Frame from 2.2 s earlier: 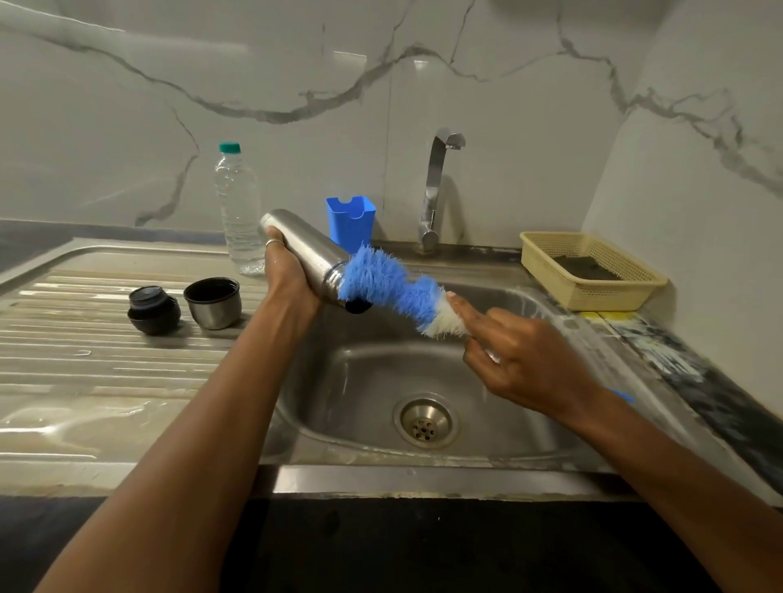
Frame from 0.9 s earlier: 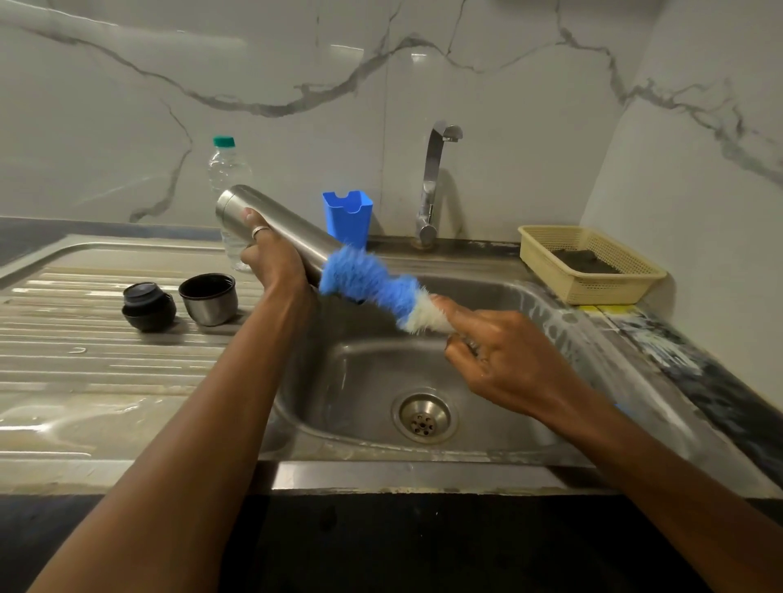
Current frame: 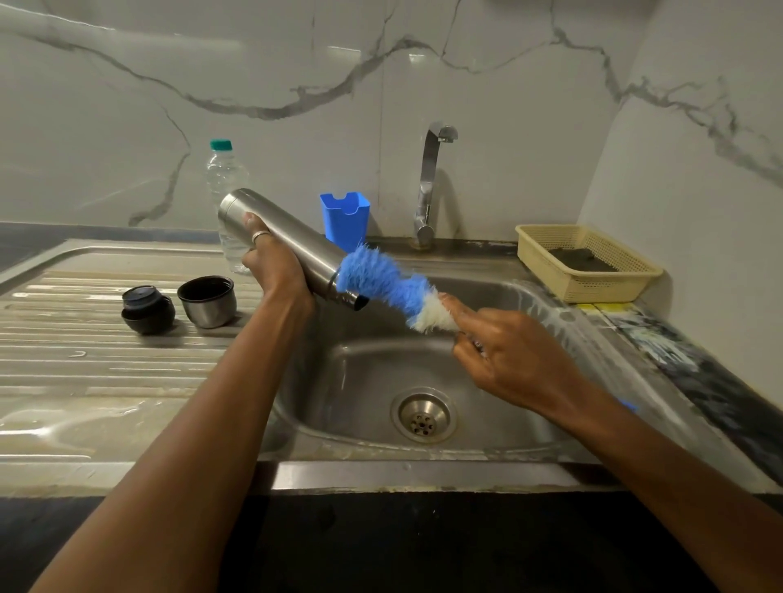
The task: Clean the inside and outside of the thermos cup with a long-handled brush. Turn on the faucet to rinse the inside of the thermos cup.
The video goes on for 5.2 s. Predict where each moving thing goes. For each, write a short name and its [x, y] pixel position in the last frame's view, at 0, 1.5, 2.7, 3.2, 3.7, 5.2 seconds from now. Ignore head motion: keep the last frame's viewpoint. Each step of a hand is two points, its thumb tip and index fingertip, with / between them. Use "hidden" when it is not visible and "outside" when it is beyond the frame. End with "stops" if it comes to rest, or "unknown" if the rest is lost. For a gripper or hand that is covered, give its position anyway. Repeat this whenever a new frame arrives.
stainless steel thermos body: [294, 246] [309, 257] [310, 256] [325, 259] [327, 258] [437, 297]
blue and white long-handled bottle brush: [440, 314] [367, 121] [365, 162] [371, 156] stops
left hand: [250, 216]/[269, 235] [260, 225]/[287, 243] [261, 221]/[287, 241] [284, 222]/[300, 243] [288, 223]/[301, 243] [446, 230]/[444, 263]
right hand: [456, 337]/[439, 292] [368, 126]/[361, 129] [360, 178]/[343, 159] [411, 218]/[423, 213] [424, 215]/[424, 215] [461, 230]/[473, 250]

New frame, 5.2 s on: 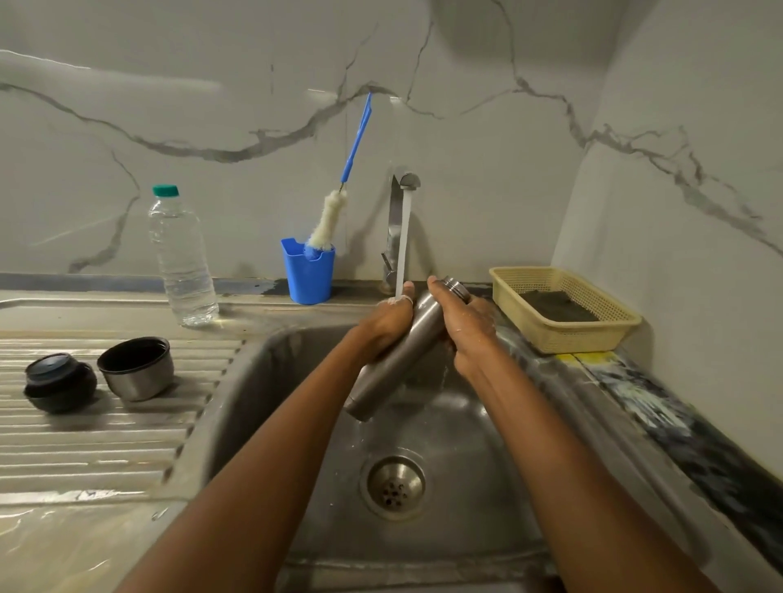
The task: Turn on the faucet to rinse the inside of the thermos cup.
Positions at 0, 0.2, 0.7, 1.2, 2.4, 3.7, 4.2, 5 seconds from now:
stainless steel thermos body: [406, 351] [402, 352] [388, 318] [392, 307] [387, 355] [374, 345] [374, 319] [405, 324]
left hand: [413, 279]/[413, 311] [441, 294]/[427, 337] [383, 268]/[388, 297] [411, 281]/[385, 299] [346, 371]/[348, 339] [362, 373]/[350, 323] [372, 316]/[336, 257] [422, 268]/[391, 244]
right hand: [429, 280]/[443, 298] [439, 269]/[442, 297] [371, 330]/[403, 298] [381, 347]/[415, 310] [363, 331]/[388, 319] [401, 317]/[413, 324] [409, 336]/[403, 353] [426, 304]/[403, 340]

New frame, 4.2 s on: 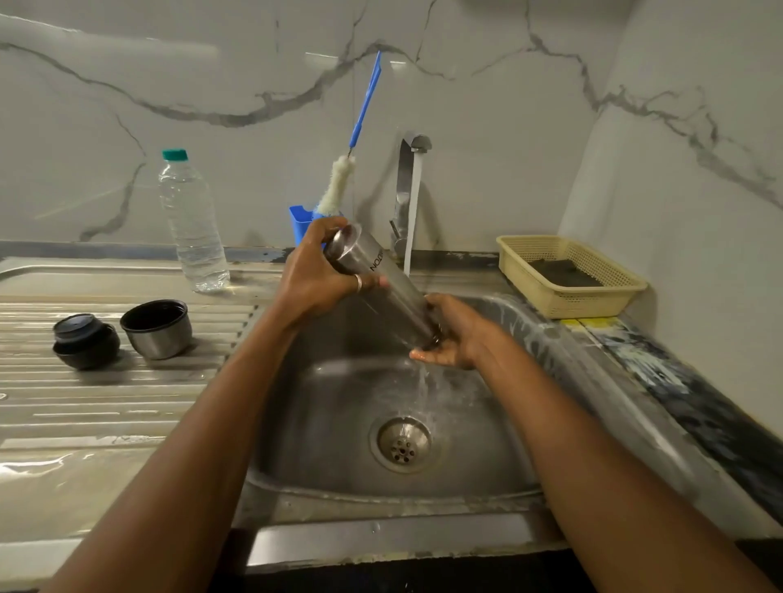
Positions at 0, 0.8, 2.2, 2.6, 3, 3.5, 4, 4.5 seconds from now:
stainless steel thermos body: [385, 285] [415, 289] [394, 342] [406, 295] [397, 334] [391, 327] [386, 320] [377, 305]
left hand: [384, 280]/[348, 222] [433, 233]/[402, 210] [349, 325]/[333, 332] [346, 323]/[338, 323] [347, 330]/[354, 330] [389, 358]/[374, 335] [388, 363]/[366, 327] [359, 282]/[327, 261]
right hand: [419, 302]/[413, 319] [436, 270]/[413, 306] [384, 278]/[396, 274] [393, 246]/[407, 245] [382, 272]/[398, 275] [379, 270]/[391, 268] [400, 261]/[407, 266] [444, 305]/[438, 306]

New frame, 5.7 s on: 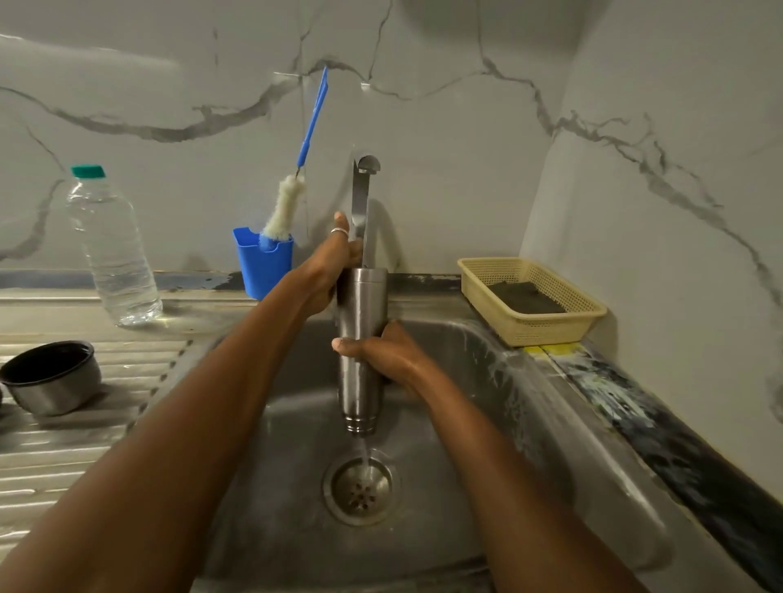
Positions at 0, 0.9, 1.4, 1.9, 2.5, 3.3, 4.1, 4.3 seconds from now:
stainless steel thermos body: [361, 346] [350, 327] [350, 315] [328, 303] outside outside outside outside
left hand: [343, 214]/[374, 259] [331, 355]/[345, 307] [332, 347]/[341, 300] [315, 344]/[319, 294] outside outside outside outside
right hand: [335, 344]/[354, 332] [323, 334]/[342, 315] [313, 320]/[334, 295] [290, 303]/[314, 281] outside outside outside outside

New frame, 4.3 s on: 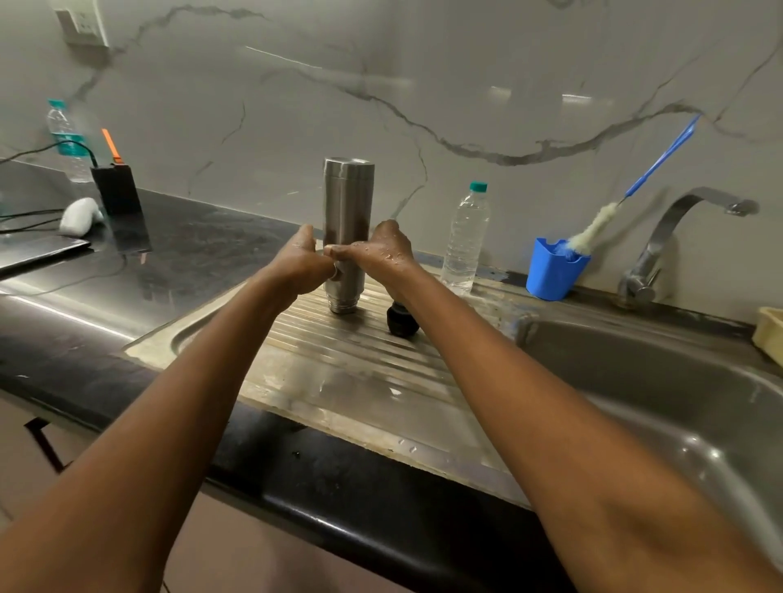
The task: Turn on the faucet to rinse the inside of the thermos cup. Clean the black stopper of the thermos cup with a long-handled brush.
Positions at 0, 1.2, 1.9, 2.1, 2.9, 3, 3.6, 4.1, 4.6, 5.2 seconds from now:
blue and white long-handled bottle brush: [608, 212] [608, 212] [608, 212] [608, 212] [621, 200] [632, 189] [656, 169] [703, 182] [657, 185] [743, 226]
black thermos stopper: [401, 319] [399, 283] [568, 283] [566, 291] [561, 302] [562, 302] [566, 306] [558, 309] [563, 308] [557, 308]
left hand: [335, 275]/[312, 231] [397, 317]/[392, 296] [582, 289]/[567, 278] [580, 294]/[554, 286] [572, 300]/[553, 294] [574, 299]/[556, 293] [577, 307]/[562, 297] [568, 308]/[556, 297] [572, 308]/[559, 297] [567, 305]/[553, 301]
right hand: [325, 246]/[360, 242] [398, 274]/[403, 273] [593, 261]/[585, 277] [608, 249]/[615, 253] [603, 218]/[601, 222] [613, 209]/[608, 217] [641, 183]/[636, 194] [677, 190]/[674, 198] [631, 195]/[633, 195] [704, 232]/[707, 231]

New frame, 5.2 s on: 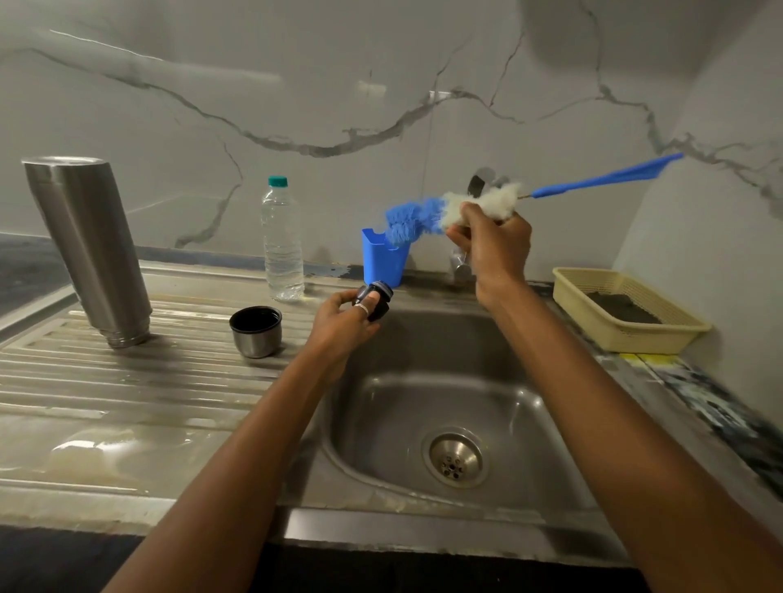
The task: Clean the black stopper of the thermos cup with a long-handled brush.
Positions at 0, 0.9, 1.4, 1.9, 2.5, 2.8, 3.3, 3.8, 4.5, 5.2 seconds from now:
blue and white long-handled bottle brush: [495, 202] [484, 275] [466, 290] [504, 271] [507, 290] [498, 289] [491, 288] [485, 289] [496, 285] [485, 285]
black thermos stopper: [372, 301] [379, 301] [373, 303] [384, 304] [388, 309] [390, 314] [382, 306] [392, 300] [388, 304] [380, 305]
left hand: [373, 298]/[366, 294] [369, 294]/[375, 297] [368, 293]/[368, 294] [382, 295]/[377, 293] [381, 291]/[385, 307] [379, 293]/[381, 312] [382, 293]/[374, 297] [402, 308]/[374, 282] [397, 311]/[381, 277] [370, 287]/[376, 296]
right hand: [466, 211]/[468, 210] [452, 277]/[455, 279] [437, 295]/[444, 291] [472, 274]/[471, 271] [475, 285]/[479, 286] [461, 289]/[460, 289] [462, 287]/[461, 286] [455, 290]/[452, 291] [466, 288]/[463, 288] [452, 288]/[452, 286]

